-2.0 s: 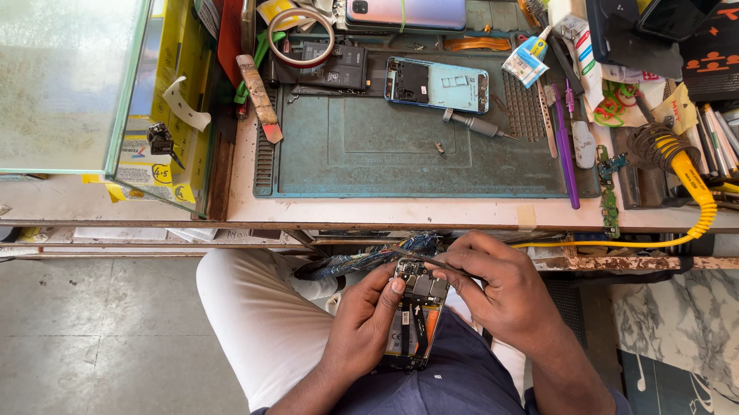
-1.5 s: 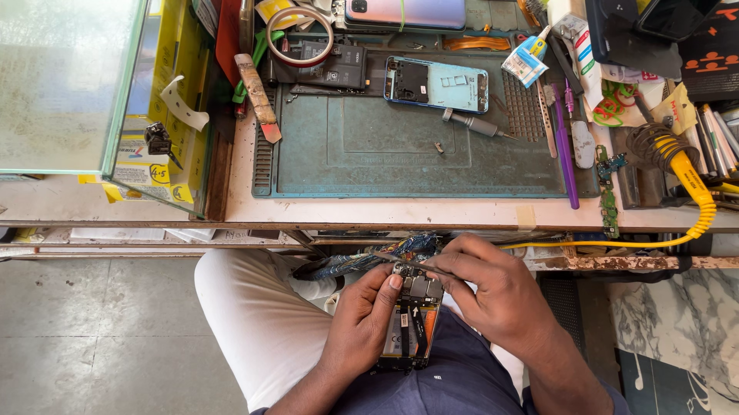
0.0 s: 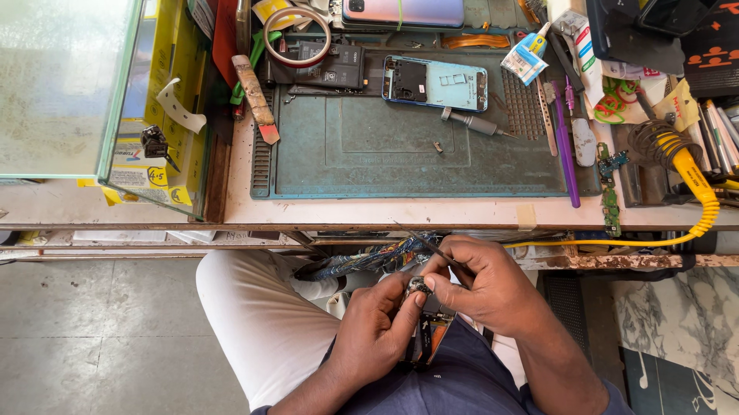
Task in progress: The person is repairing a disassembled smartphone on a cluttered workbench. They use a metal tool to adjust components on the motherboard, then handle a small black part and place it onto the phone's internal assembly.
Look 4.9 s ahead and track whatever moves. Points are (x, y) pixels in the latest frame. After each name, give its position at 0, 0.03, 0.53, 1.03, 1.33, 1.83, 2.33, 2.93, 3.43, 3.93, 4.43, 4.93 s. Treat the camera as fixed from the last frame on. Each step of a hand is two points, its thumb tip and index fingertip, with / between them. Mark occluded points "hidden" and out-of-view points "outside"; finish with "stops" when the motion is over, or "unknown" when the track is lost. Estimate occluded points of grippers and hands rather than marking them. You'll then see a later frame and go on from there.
opened smartphone with exposed motherboard: (425, 323) (425, 323) (424, 310) (422, 303) (415, 300) (409, 302) (406, 262) (365, 165) (376, 157) stops
thin metal pry tool: (443, 256) (442, 256) (451, 279) (443, 296) (436, 291) (449, 269) (474, 236) (453, 134) (502, 143) (509, 154) (494, 179) (474, 210)
small black phone part: (438, 148) (438, 148) (438, 148) (438, 148) (438, 148) (438, 148) (438, 148) (442, 145) (462, 138) (466, 152) (447, 193) (445, 217)
left hand: (420, 295)/(418, 302) (420, 296)/(418, 302) (408, 300)/(415, 295) (412, 307)/(419, 290) (406, 296)/(410, 290) (399, 285)/(401, 280) (406, 247)/(393, 240) (396, 143)/(385, 124) (406, 150)/(408, 127) (429, 159)/(430, 123) (441, 200)/(441, 194) (438, 224)/(434, 214)
right hand: (432, 284)/(432, 280) (431, 285)/(431, 281) (429, 311)/(425, 293) (425, 314)/(431, 302) (419, 313)/(423, 299) (418, 295)/(426, 280) (439, 266)/(444, 243) (445, 154)/(453, 149) (472, 145)/(467, 143) (471, 164)/(473, 155) (454, 207)/(459, 193) (451, 227)/(450, 221)

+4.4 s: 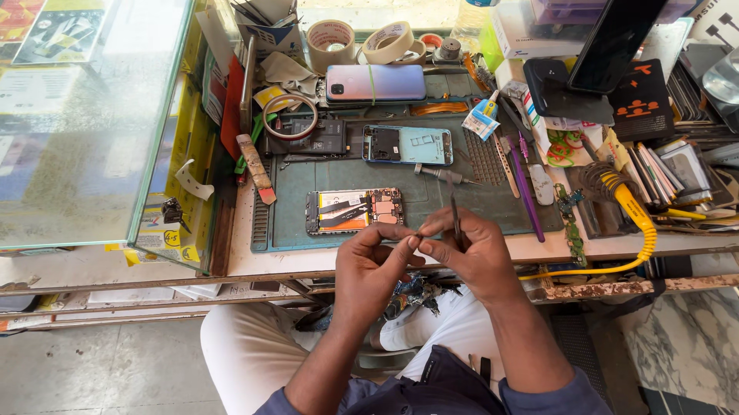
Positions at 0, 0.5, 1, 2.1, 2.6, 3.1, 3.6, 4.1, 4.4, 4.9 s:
thin metal pry tool: (456, 221) (445, 249) (440, 239) (435, 251) (443, 256) (414, 263) (410, 262) (405, 262) (426, 256) (421, 236)
small black phone part: (418, 236) (418, 257) (418, 263) (423, 286) (414, 275) (409, 268) (410, 265) stops
left hand: (413, 242)/(414, 237) (411, 263)/(408, 254) (411, 268)/(411, 259) (412, 291)/(419, 282) (407, 277)/(402, 271) (402, 276)/(405, 272) (405, 273)/(406, 272) (407, 273)/(407, 270) (405, 269)/(405, 269) (396, 263)/(400, 265)
right hand: (426, 248)/(429, 235) (427, 265)/(426, 260) (427, 271)/(424, 264) (434, 289)/(427, 288) (422, 282)/(422, 275) (418, 275)/(420, 268) (416, 272)/(422, 264) (413, 275)/(422, 267) (415, 268)/(416, 266) (418, 264)/(416, 263)

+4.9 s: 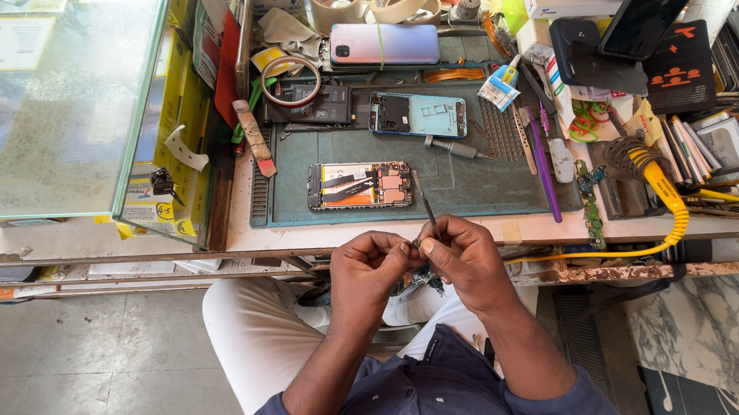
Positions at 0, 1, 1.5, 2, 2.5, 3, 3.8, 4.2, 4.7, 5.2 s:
thin metal pry tool: (431, 217) (447, 205) (495, 192) (419, 175) (444, 156) (464, 141) (427, 228) (438, 221) (434, 226) (429, 227)
small black phone part: (415, 243) (405, 239) (401, 241) (365, 223) hidden hidden (392, 230) (398, 226) (400, 233) (398, 237)
left hand: (403, 245)/(407, 248) (393, 239)/(394, 246) (390, 241)/(392, 248) (359, 223)/(359, 225) (346, 205)/(345, 209) (358, 210)/(358, 216) (385, 227)/(387, 236) (386, 226)/(391, 231) (392, 228)/(396, 234) (395, 231)/(395, 240)
right hand: (427, 247)/(424, 246) (438, 236)/(435, 233) (466, 212)/(465, 200) (391, 178)/(422, 192) outside (454, 153)/(455, 152) (402, 241)/(398, 222) (409, 238)/(409, 220) (407, 246)/(404, 226) (409, 247)/(404, 231)

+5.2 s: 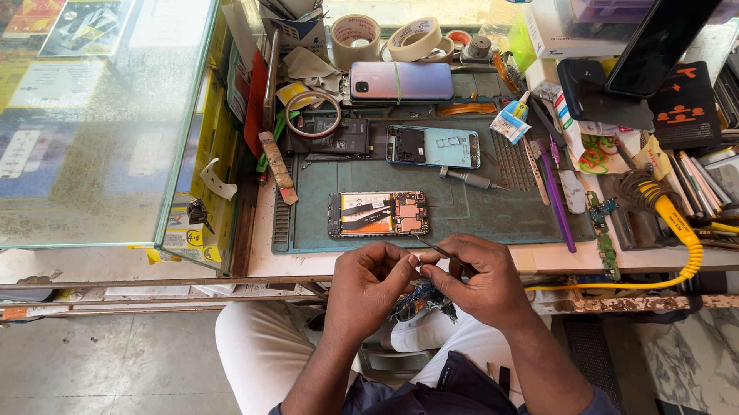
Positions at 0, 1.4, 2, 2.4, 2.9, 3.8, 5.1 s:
thin metal pry tool: (447, 254) (455, 205) (455, 213) (454, 212) (454, 211) (457, 217) (434, 221)
left hand: (414, 257)/(413, 266) (404, 226)/(411, 214) (409, 226)/(413, 210) (410, 228)/(416, 208) (407, 233)/(419, 209) (412, 232)/(417, 211) (409, 238)/(414, 215)
right hand: (427, 273)/(423, 257) (440, 221)/(441, 213) (434, 221)/(442, 213) (437, 221)/(442, 215) (438, 220)/(438, 211) (442, 220)/(442, 212) (438, 229)/(436, 219)

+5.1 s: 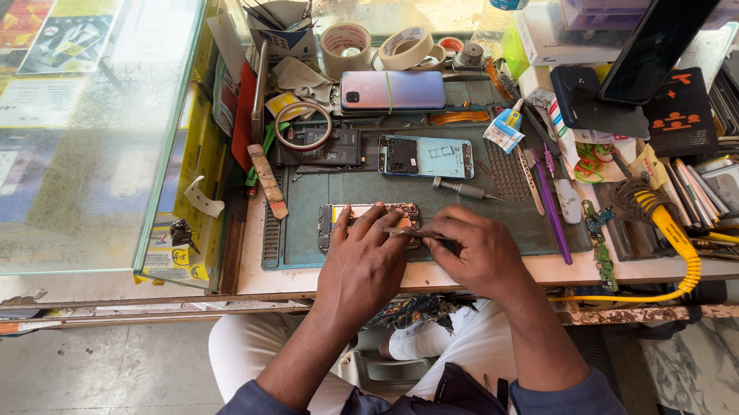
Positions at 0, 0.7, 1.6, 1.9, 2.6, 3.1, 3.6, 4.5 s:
thin metal pry tool: (425, 234) (483, 211) (479, 252) (477, 255) (477, 249) (476, 251) (471, 240) (468, 242)
left hand: (400, 252)/(405, 229) (402, 248)/(401, 222) (391, 253)/(365, 199) (391, 253)/(363, 198) (390, 253)/(366, 203) (391, 252)/(367, 202) (409, 289)/(395, 220) (402, 264)/(372, 190)
right hand: (428, 243)/(426, 232) (474, 215)/(453, 218) (441, 240)/(435, 223) (439, 240)/(432, 223) (440, 231)/(433, 219) (442, 233)/(435, 222) (442, 234)/(438, 221) (443, 236)/(437, 228)

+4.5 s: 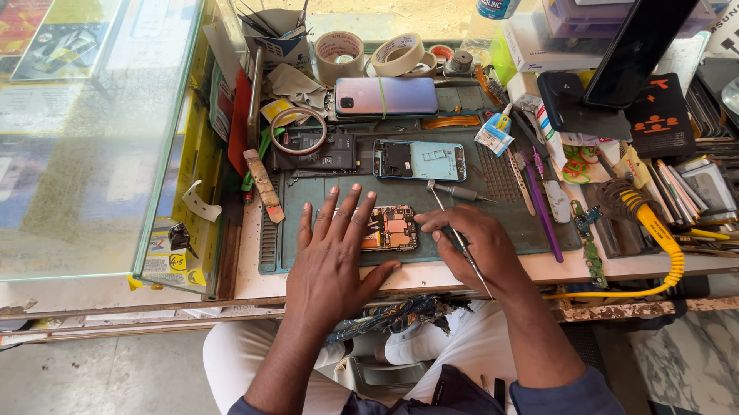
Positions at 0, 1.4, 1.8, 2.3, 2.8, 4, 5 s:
opened smartphone with exposed motherboard: (366, 228) (433, 238) (419, 271) (385, 259) (370, 253) (372, 239) (371, 239)
thin metal pry tool: (462, 242) (513, 236) (493, 244) (492, 250) (474, 243) (494, 240) (488, 249)
left hand: (397, 265)/(367, 192) (457, 272)/(416, 185) (422, 241)/(420, 248) (386, 216)/(392, 217) (391, 217)/(393, 207) (399, 225)/(396, 211) (400, 230)/(395, 214)
right hand: (438, 237)/(432, 228) (467, 227)/(499, 228) (447, 244)/(477, 243) (483, 232)/(454, 226) (446, 221)/(441, 200) (444, 230)/(440, 219) (438, 248)/(434, 239)

